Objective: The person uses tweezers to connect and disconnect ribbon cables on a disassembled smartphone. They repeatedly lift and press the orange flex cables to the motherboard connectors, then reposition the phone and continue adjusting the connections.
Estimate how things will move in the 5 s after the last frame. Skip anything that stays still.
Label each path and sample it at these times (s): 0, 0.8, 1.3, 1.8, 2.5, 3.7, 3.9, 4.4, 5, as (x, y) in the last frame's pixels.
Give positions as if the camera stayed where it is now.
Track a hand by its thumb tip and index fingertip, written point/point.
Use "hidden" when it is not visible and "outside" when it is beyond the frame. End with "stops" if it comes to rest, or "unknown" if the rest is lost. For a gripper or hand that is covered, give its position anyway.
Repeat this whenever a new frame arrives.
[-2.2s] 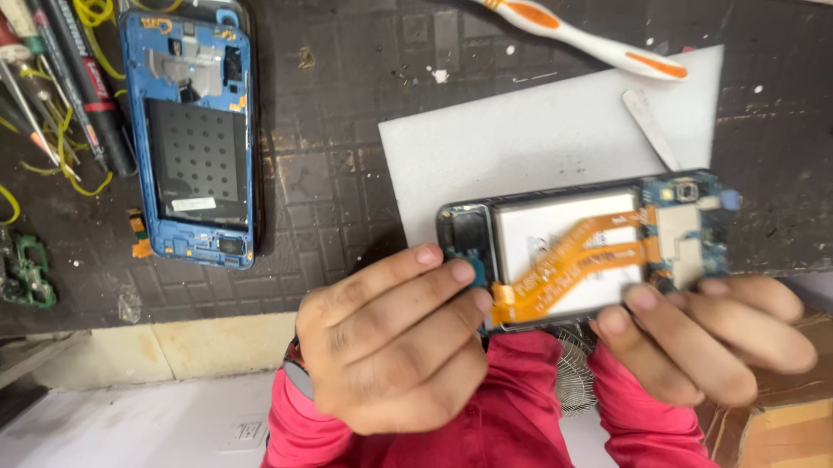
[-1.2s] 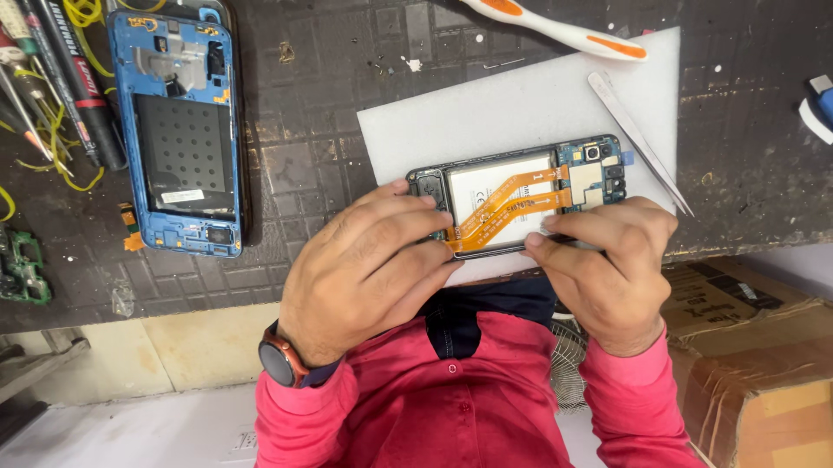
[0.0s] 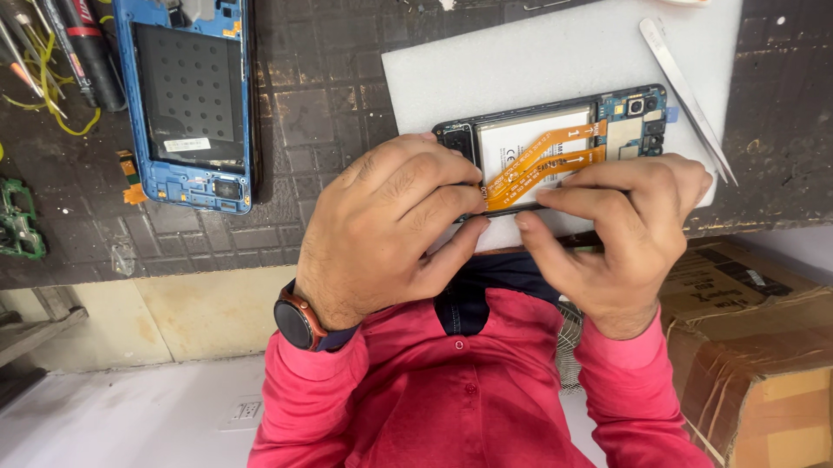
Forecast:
metal tweezers: (687, 101) (687, 101) (690, 95) (759, 245) (559, 293) (565, 289) (571, 289) (602, 261) (603, 263)
left hand: (478, 215)/(475, 197) (462, 218)/(474, 198) (445, 221)/(476, 199) (452, 218)/(473, 199) (451, 213)/(468, 192) (473, 211)/(464, 199) stops
right hand: (522, 208)/(551, 196) (645, 176)/(662, 164) (715, 158)/(718, 118) (708, 251)/(725, 225) (501, 265)/(537, 260) (514, 248)/(543, 259) (521, 246)/(549, 251) (538, 226)/(559, 225) (544, 232)/(565, 222)

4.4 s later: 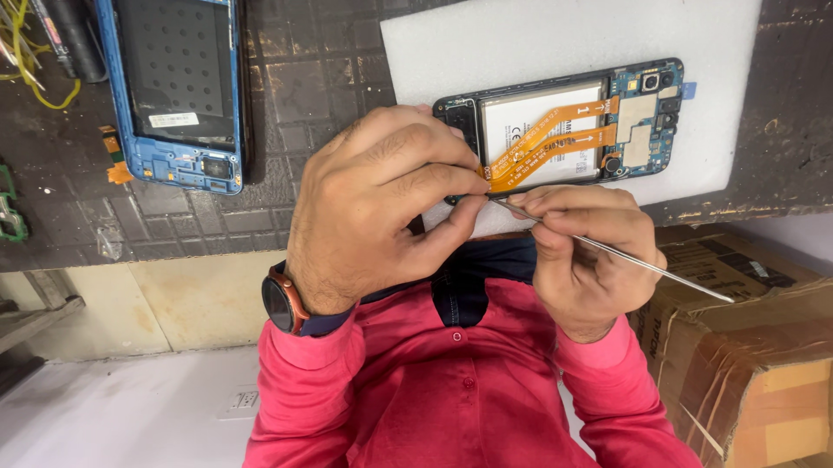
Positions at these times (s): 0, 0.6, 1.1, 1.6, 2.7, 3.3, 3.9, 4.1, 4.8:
metal tweezers: (608, 250) (608, 249) (624, 247) (632, 250) (657, 253) (684, 256) (700, 255) stops
left hand: (477, 194)/(470, 185) (477, 195)/(471, 183) (480, 189)/(470, 180) (486, 188)/(474, 175) (519, 179)/(480, 177) stops
right hand: (541, 212)/(563, 211) (547, 219)/(570, 209) (558, 221)/(586, 207) (566, 219)/(600, 210) (600, 220)/(634, 215) (632, 216)/(660, 216) (651, 216)/(677, 219) (655, 214)/(678, 217) (663, 214)/(682, 218)

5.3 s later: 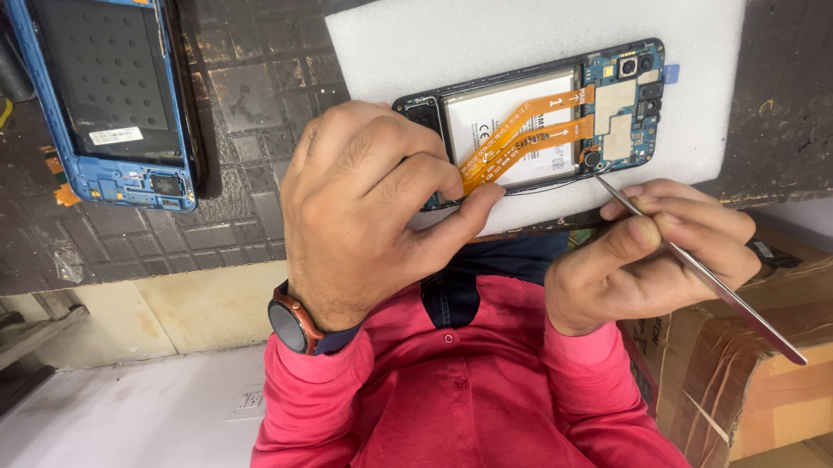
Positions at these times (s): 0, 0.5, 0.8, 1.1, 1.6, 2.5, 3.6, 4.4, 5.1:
opened smartphone with orange flex cables: (528, 125) (528, 126) (529, 126) (527, 126) (530, 124) (543, 124) (544, 119) stops
metal tweezers: (696, 266) (683, 266) (685, 267) (692, 263) (692, 266) (700, 259) (613, 265) (595, 263) (585, 268)
left hand: (493, 189)/(446, 188) (495, 201)/(445, 187) (488, 199)/(445, 189) (487, 199)/(447, 186) (502, 206)/(450, 180) (575, 189)/(565, 173) (572, 188)/(566, 176) (576, 185)/(567, 176) (536, 186)/(569, 171)
right hand: (653, 221)/(681, 216) (643, 231)/(668, 223) (647, 228)/(670, 221) (650, 230)/(678, 218) (653, 229)/(683, 221) (667, 225)/(687, 218) (602, 244)/(618, 250) (586, 236)/(602, 247) (567, 233)/(590, 246)

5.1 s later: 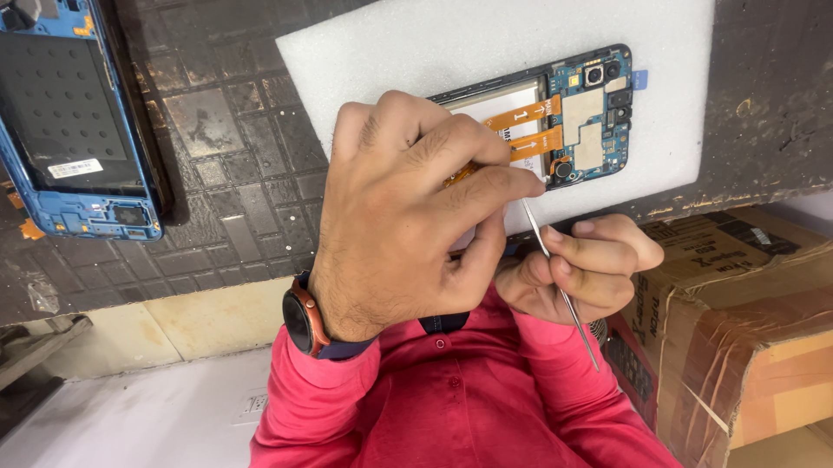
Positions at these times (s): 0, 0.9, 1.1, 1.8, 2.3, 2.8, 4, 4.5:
opened smartphone with orange flex cables: (501, 133) (495, 136) (497, 136) (486, 139) stops
metal tweezers: (558, 281) (557, 286) (560, 286) (519, 299) (506, 303) (489, 304) (584, 290) (612, 285)
left hand: (494, 204)/(526, 189) (461, 209)/(529, 155) (460, 214)/(479, 130) (422, 221)/(408, 112) (400, 221)/(409, 106) (401, 223)/(410, 106) (394, 227)/(429, 162) (394, 226)/(423, 159)
right hand: (540, 244)/(563, 257) (523, 249)/(556, 259) (527, 246)/(561, 258) (488, 251)/(515, 271) (470, 252)/(496, 273) (453, 260)/(477, 274) (556, 252)/(586, 260) (596, 245)/(615, 254)

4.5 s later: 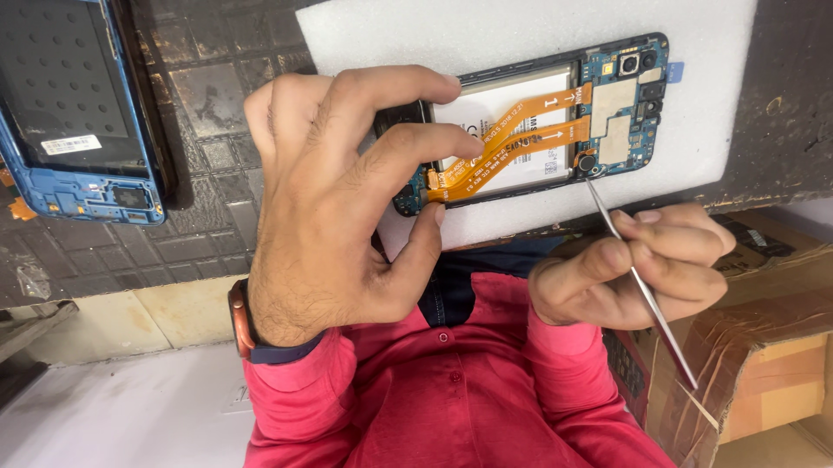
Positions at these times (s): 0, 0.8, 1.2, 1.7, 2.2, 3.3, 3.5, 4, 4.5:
opened smartphone with orange flex cables: (525, 125) (508, 140) (502, 152) (488, 165) (483, 168) (490, 156) (490, 158) (487, 158) (484, 161)
metal tweezers: (640, 283) (570, 278) (563, 270) (547, 261) (525, 263) (526, 283) (515, 291) (509, 287) (513, 279)
left hand: (420, 218)/(461, 148) (454, 231)/(437, 134) (440, 221)/(432, 152) (376, 236)/(407, 162) (385, 245)/(414, 169) (399, 223)/(424, 167) (398, 225)/(425, 173) (397, 227)/(423, 176) (400, 232)/(420, 180)
right hand: (627, 243)/(641, 252) (541, 230)/(536, 203) (547, 223)/(522, 200) (530, 223)/(508, 197) (511, 218)/(476, 208) (489, 206)/(474, 204) (481, 214)/(450, 216) (475, 221)/(451, 214) (500, 220)/(475, 208)

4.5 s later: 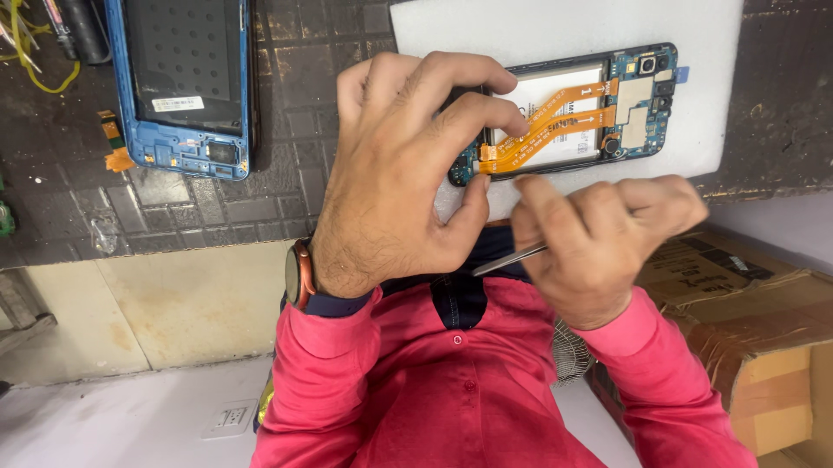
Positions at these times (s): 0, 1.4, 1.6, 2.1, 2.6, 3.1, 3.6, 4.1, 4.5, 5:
opened smartphone with orange flex cables: (560, 116) (563, 117) (565, 111) (567, 95) (571, 86) (578, 86) stops
metal tweezers: (553, 244) (597, 247) (656, 273) (679, 215) (640, 199) (629, 211) (620, 229) (622, 230) (632, 218) (640, 219)
left hand: (475, 183)/(509, 128) (480, 181)/(512, 127) (482, 179)/(513, 123) (486, 168)/(516, 108) (487, 160)/(525, 105) (492, 167)/(530, 105) stops
right hand: (540, 196)/(525, 179) (575, 194)/(579, 183) (621, 226)/(627, 227) (652, 221)/(654, 200) (577, 188)/(615, 180) (561, 190)/(608, 186) (559, 205)/(596, 197) (557, 205)/(591, 202) (557, 188)/(586, 183) (559, 182)/(590, 179)

